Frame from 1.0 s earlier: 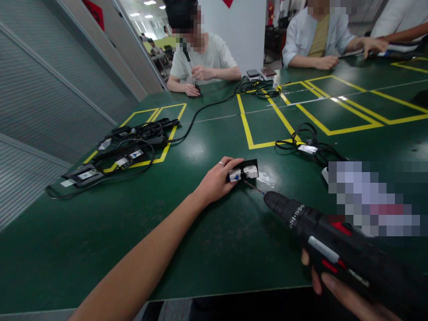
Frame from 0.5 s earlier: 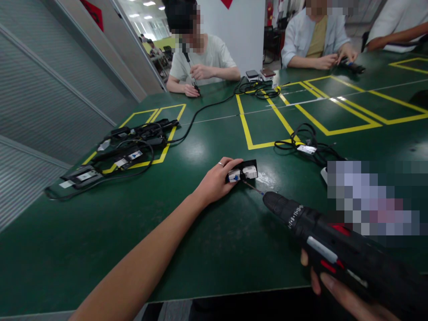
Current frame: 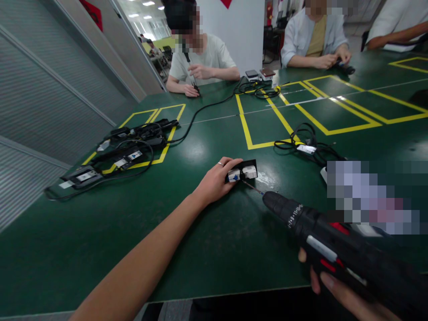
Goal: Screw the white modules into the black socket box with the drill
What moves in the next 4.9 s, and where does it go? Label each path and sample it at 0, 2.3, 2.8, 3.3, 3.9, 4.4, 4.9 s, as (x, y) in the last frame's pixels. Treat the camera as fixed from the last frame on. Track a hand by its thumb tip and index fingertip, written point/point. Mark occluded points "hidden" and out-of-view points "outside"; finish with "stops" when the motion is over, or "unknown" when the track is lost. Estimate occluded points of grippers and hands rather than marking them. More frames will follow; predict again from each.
black cordless drill: (336, 259) hidden hidden (360, 256) (311, 211) (297, 214) (287, 213)
left hand: (203, 180)/(211, 162) (211, 183)/(213, 172) (211, 184)/(211, 172) (211, 185)/(209, 174) (209, 183)/(207, 169) stops

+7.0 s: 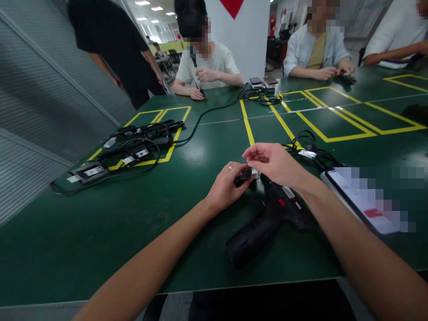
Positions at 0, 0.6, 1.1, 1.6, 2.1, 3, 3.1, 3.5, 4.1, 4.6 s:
small black plastic piece: hidden hidden hidden (241, 167) (241, 166) (243, 169) (243, 169) (245, 169) (244, 169) (203, 164)
left hand: (217, 181)/(219, 171) (215, 179)/(212, 169) (215, 178)/(212, 166) (214, 176)/(210, 162) (213, 176)/(208, 162) (212, 177)/(210, 164) (212, 177)/(210, 163) (214, 179)/(214, 165) (214, 178)/(212, 163) (178, 173)/(172, 162)
right hand: (214, 163)/(211, 159) (207, 175)/(203, 171) (208, 172)/(205, 170) (208, 169)/(204, 164) (208, 169)/(205, 165) (210, 170)/(207, 165) (210, 169)/(207, 163) (209, 171)/(205, 166) (209, 168)/(205, 159) (216, 160)/(214, 152)

